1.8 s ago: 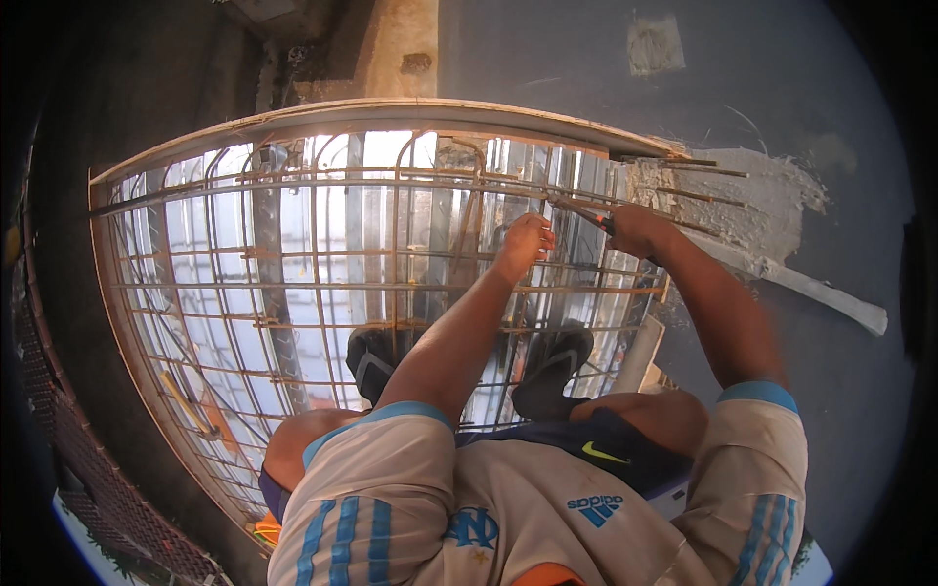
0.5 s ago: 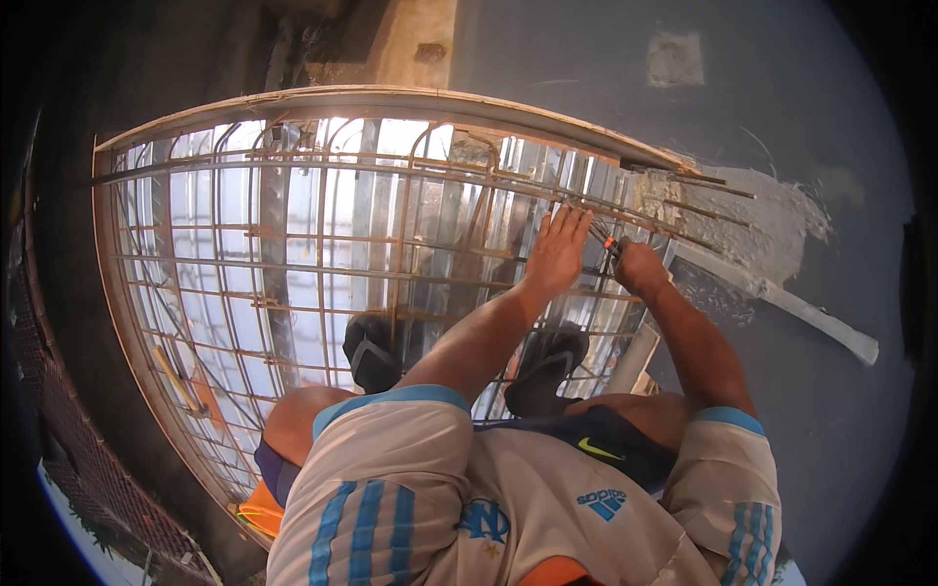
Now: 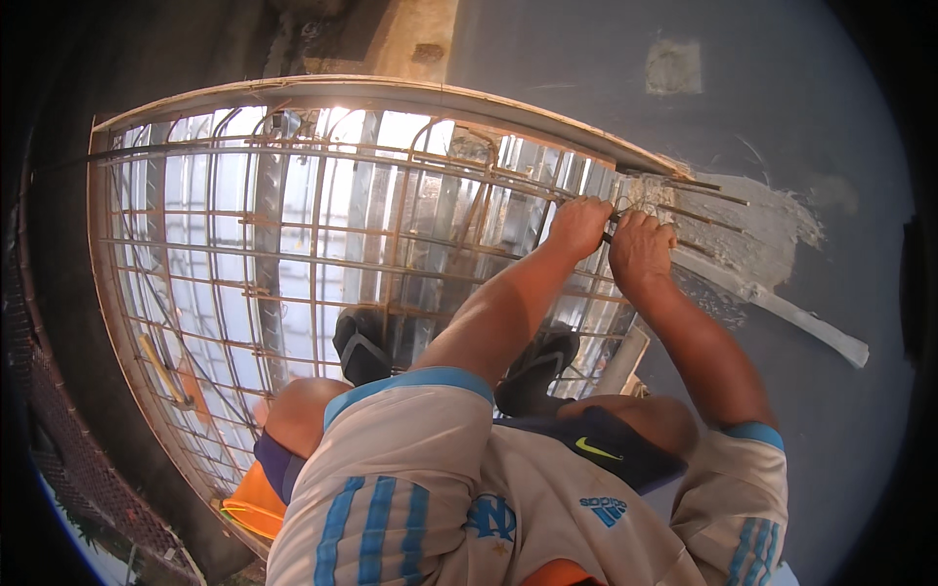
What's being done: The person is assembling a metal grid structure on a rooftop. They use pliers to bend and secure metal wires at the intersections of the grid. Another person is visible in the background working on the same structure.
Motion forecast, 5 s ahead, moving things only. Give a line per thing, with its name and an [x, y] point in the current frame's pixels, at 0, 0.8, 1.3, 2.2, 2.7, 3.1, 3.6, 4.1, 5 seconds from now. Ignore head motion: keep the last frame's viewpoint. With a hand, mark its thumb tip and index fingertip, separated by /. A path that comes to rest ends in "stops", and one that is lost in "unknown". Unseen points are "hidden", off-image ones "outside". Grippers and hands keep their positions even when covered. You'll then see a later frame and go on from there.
long black pliers with orange bands: [611, 231] [623, 271] [622, 253] [619, 256] [618, 258] [610, 251] [620, 272] [619, 258] [571, 185]
left hand: [596, 228]/[602, 220] [603, 246]/[608, 233] [611, 253]/[617, 244] [622, 255]/[623, 241] [612, 248]/[616, 207] [606, 246]/[611, 225] [615, 250]/[620, 236] [610, 239]/[626, 215] [512, 111]/[507, 99]
right hand: [628, 236]/[639, 228] [607, 278]/[611, 281] [628, 261]/[634, 253] [626, 272]/[637, 255] [624, 260]/[625, 272] [613, 262]/[628, 239] [622, 270]/[622, 283] [631, 278]/[637, 268] [596, 252]/[568, 227]

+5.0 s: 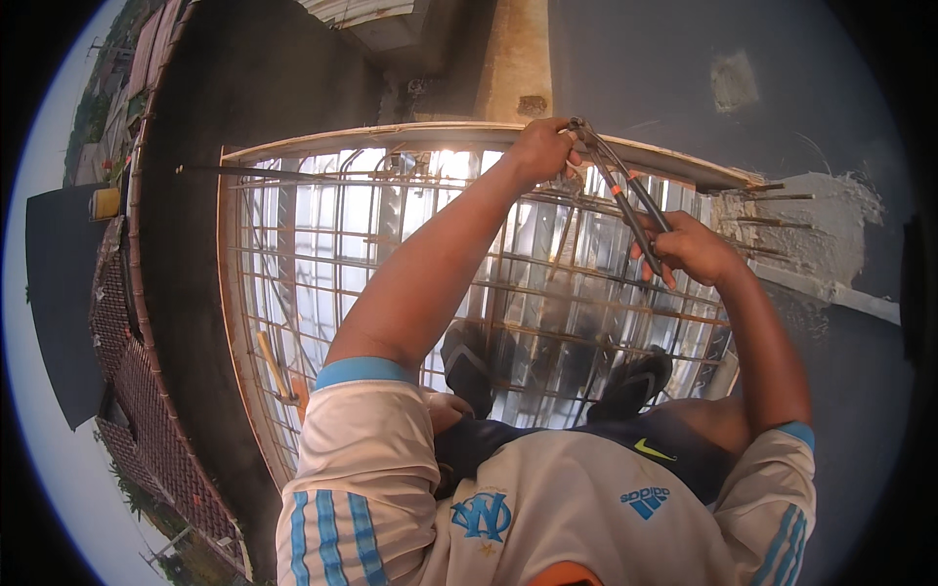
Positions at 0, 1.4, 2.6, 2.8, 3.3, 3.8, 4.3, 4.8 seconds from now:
long black pliers with orange bands: [621, 188] [560, 287] stops
short thin tie wire: [572, 139] [517, 205] [533, 184] [541, 178] [449, 105] [524, 153] [529, 156] [529, 162]
left hand: [574, 137]/[571, 129] [514, 188]/[516, 190] [532, 180]/[534, 182] [537, 179]/[542, 179] [453, 109]/[455, 107] [510, 137]/[511, 139] [505, 134]/[510, 140] [491, 144]/[500, 152]
right hand: [655, 246]/[633, 231] [515, 234]/[521, 213] [537, 194]/[536, 200] [556, 181]/[548, 190] [531, 216]/[521, 221] [537, 176]/[539, 176] [548, 175]/[550, 170] [556, 178]/[555, 178]

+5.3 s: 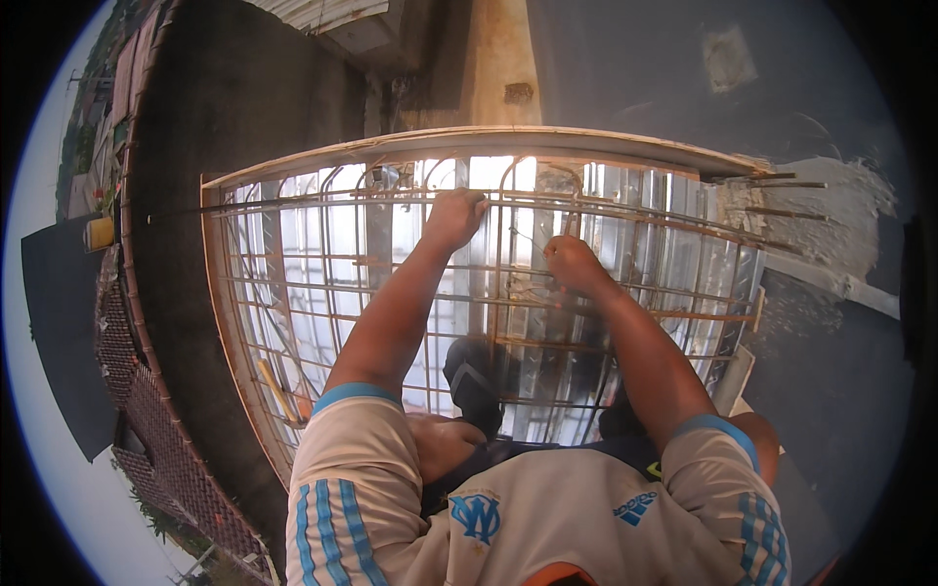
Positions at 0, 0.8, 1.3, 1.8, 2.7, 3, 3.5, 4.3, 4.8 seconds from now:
short thin tie wire: [528, 239] [487, 243] [461, 234] [443, 223] [434, 215] [436, 214] [445, 207] [434, 193] [432, 179]
left hand: [487, 205]/[481, 199] [467, 196]/[457, 191] [428, 199]/[419, 189] [408, 198]/[405, 196] [416, 191]/[408, 192] [421, 192]/[412, 194] [423, 188]/[418, 192] [433, 204]/[427, 190] [433, 204]/[424, 187]
right hand: [552, 256]/[547, 260] [513, 258]/[509, 260] [481, 252]/[475, 253] [462, 238]/[454, 234] [443, 230]/[444, 226] [453, 232]/[452, 230] [465, 222]/[461, 217] [444, 195]/[449, 193] [438, 167]/[448, 166]

